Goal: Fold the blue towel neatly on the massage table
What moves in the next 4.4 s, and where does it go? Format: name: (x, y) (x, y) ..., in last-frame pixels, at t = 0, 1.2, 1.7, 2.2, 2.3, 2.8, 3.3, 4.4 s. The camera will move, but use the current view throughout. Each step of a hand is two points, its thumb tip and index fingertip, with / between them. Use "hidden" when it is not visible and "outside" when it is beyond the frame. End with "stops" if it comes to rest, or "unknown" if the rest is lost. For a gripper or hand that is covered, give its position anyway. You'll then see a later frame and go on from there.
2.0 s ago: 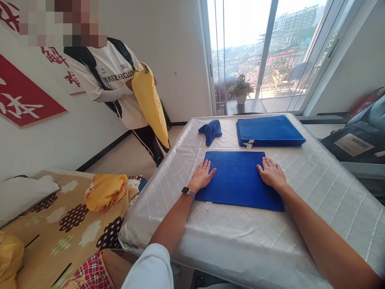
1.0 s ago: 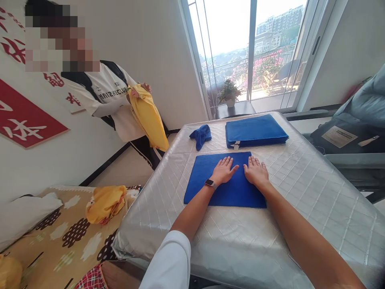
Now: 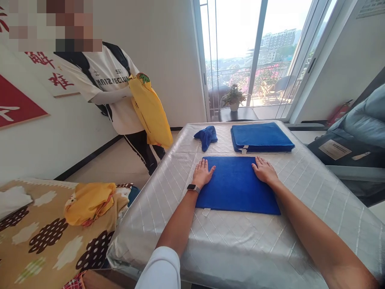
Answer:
left hand: (215, 166)/(207, 160) (246, 165)/(239, 158) (213, 162)/(205, 157) (226, 160)/(216, 155) (244, 163)/(233, 157) (246, 167)/(237, 160) (217, 164)/(208, 159) (266, 175)/(261, 167)
right hand: (253, 163)/(256, 157) (254, 164)/(256, 157) (253, 164)/(256, 157) (253, 163)/(256, 157) (254, 164)/(256, 157) (253, 163)/(256, 157) (255, 163)/(257, 156) (256, 178)/(255, 167)

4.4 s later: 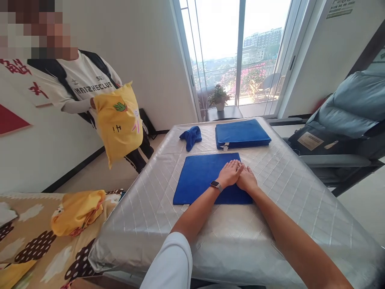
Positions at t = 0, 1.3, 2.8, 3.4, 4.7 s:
left hand: (242, 169)/(239, 162) (195, 170)/(188, 164) (200, 194)/(196, 181) (198, 194)/(193, 180) (226, 209)/(229, 192)
right hand: (234, 173)/(234, 162) (235, 173)/(237, 164) (235, 185)/(238, 174) (237, 200)/(240, 186) (236, 203)/(242, 189)

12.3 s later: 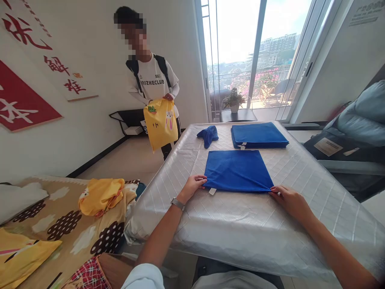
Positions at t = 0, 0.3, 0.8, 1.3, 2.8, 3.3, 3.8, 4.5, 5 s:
flat blue towel: (236, 170) (236, 172) (237, 173) (236, 176) (238, 167) (242, 138) (243, 162) (238, 175) (238, 173)
left hand: (210, 181)/(207, 179) (208, 182)/(206, 181) (210, 182)/(208, 181) (209, 167)/(209, 167) (211, 142)/(207, 143) (203, 124)/(198, 122) (206, 131)/(205, 130) (212, 151)/(212, 152) (212, 152)/(213, 153)
right hand: (271, 193)/(271, 194) (272, 195)/(271, 196) (273, 192)/(275, 199) (260, 173)/(262, 178) (266, 141)/(267, 141) unknown

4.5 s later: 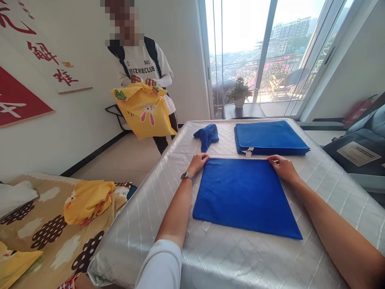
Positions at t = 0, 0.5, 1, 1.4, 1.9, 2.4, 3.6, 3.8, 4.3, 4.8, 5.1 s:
left hand: (210, 157)/(210, 158) (209, 158)/(211, 158) (208, 153)/(212, 152) (226, 165)/(224, 157) (217, 165)/(210, 157) (281, 174)/(277, 165) (221, 164)/(213, 157) (221, 165)/(213, 157) (252, 162)/(244, 153) (261, 172)/(257, 163) (231, 171)/(225, 162)
right hand: (270, 160)/(266, 160) (270, 161)/(266, 161) (272, 162)/(269, 161) (262, 170)/(263, 162) (262, 170)/(264, 161) (263, 174)/(262, 162) (260, 176)/(264, 167) stops

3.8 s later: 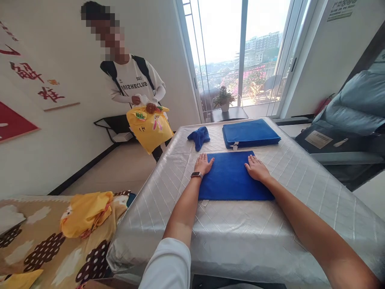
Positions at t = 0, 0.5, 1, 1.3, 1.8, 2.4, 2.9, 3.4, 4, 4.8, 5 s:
left hand: (214, 158)/(207, 154) (238, 153)/(231, 147) (246, 160)/(243, 154) (222, 162)/(217, 156) (236, 169)/(229, 161) (217, 180)/(209, 171) (212, 188)/(205, 177) (210, 186)/(204, 176) (253, 190)/(247, 177) (209, 191)/(203, 180) (208, 188)/(203, 177)

